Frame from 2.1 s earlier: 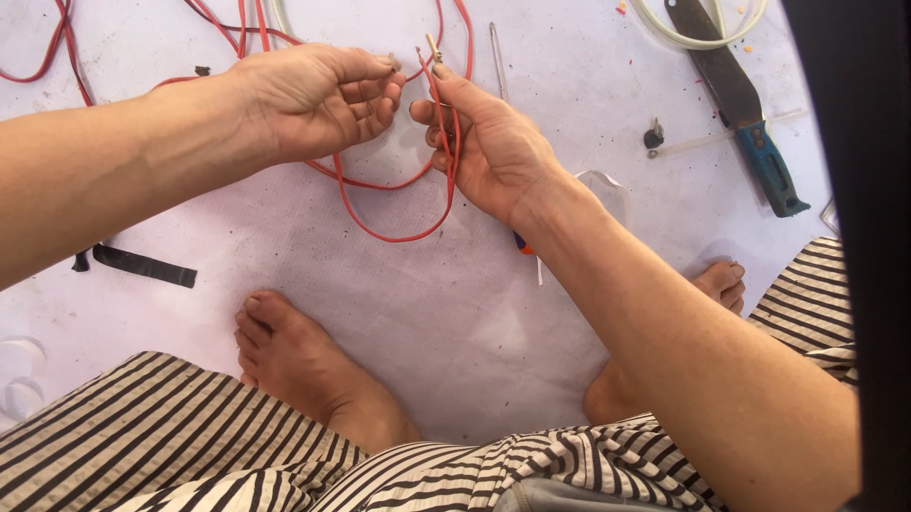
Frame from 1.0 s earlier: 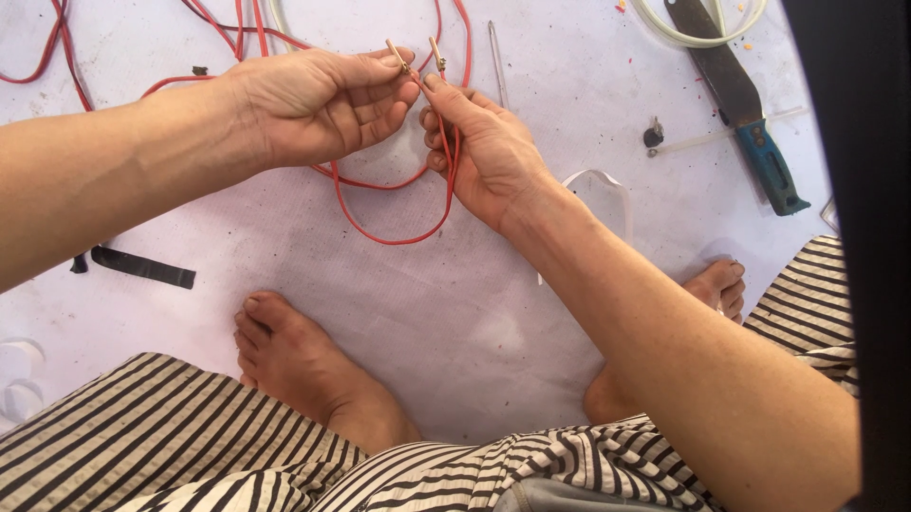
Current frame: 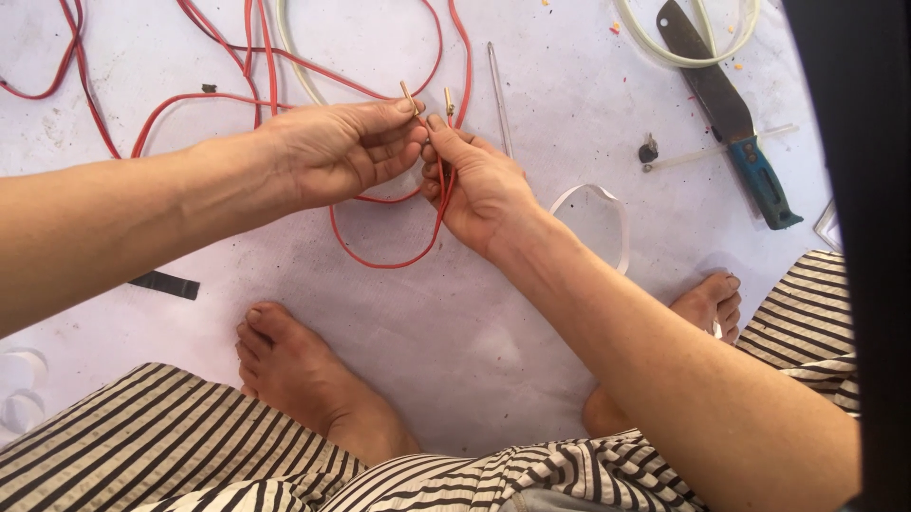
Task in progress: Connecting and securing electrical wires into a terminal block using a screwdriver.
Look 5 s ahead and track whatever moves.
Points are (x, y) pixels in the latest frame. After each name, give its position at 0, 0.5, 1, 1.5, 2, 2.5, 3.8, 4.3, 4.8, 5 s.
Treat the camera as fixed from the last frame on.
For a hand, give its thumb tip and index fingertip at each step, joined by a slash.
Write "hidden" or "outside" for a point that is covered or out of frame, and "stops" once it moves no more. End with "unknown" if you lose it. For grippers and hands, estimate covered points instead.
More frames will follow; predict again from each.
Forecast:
red two-core electrical cable: (443, 208) (438, 214) (466, 231) (475, 229) (469, 229) (467, 233) (474, 236) stops
brass plug pin with screw: (410, 100) (415, 107) (443, 104) (493, 125) (482, 114) (483, 123) (498, 130) stops
left hand: (406, 106)/(414, 112) (411, 118)/(417, 114) (439, 113)/(446, 105) (488, 135)/(493, 127) (479, 123)/(484, 117) (481, 131)/(484, 125) (489, 137)/(490, 143) stops
right hand: (436, 121)/(431, 130) (427, 121)/(445, 143) (518, 155)/(513, 131) (584, 97)/(565, 105) (537, 114)/(527, 120) (503, 136)/(496, 123) (511, 132)/(509, 136) (516, 131)/(513, 138) (516, 131)/(513, 136) (512, 127)/(513, 131)

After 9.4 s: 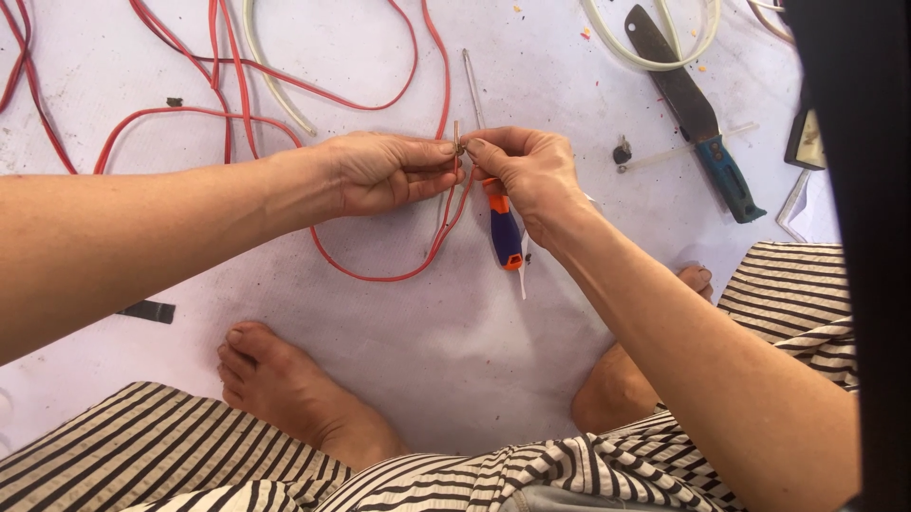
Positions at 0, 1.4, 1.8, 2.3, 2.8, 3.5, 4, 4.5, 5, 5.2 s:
left hand: (450, 144)/(457, 148) (454, 147)/(455, 153) (457, 147)/(456, 151) (453, 149)/(454, 152) (453, 151)/(452, 156) (458, 159)/(453, 162) (453, 158)/(448, 160) (457, 158)/(453, 157) (446, 155)/(452, 159) (432, 149)/(438, 151)
right hand: (470, 143)/(471, 141) (474, 142)/(473, 146) (475, 139)/(474, 140) (469, 142)/(470, 144) (465, 142)/(469, 153) (464, 140)/(471, 160) (460, 126)/(463, 171) (456, 111)/(475, 185) (480, 104)/(473, 175) (479, 123)/(481, 139)

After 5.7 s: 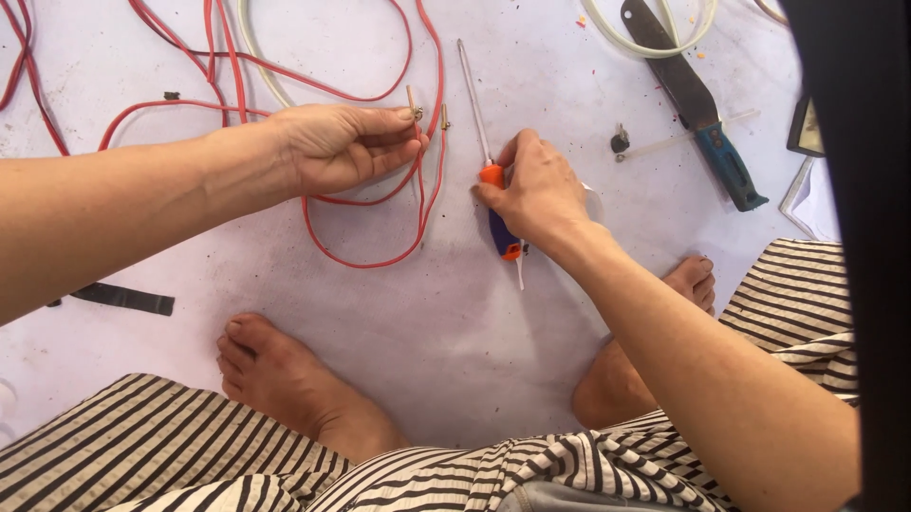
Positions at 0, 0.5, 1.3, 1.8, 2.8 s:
red two-core electrical cable: (421, 230) (408, 235) (402, 240) (400, 240) (395, 243)
brass plug pin with screw: (413, 104) (402, 110) (405, 117) (405, 121) (406, 129)
orange and blue screwdriver: (487, 156) (577, 111) (574, 134) (570, 137) (560, 147)
left hand: (405, 115)/(411, 115) (392, 119)/(401, 124) (395, 125)/(408, 133) (395, 128)/(409, 135) (394, 134)/(409, 139)
right hand: (482, 191)/(503, 169) (574, 119)/(580, 121) (578, 143)/(578, 132) (569, 153)/(575, 135) (561, 159)/(568, 149)

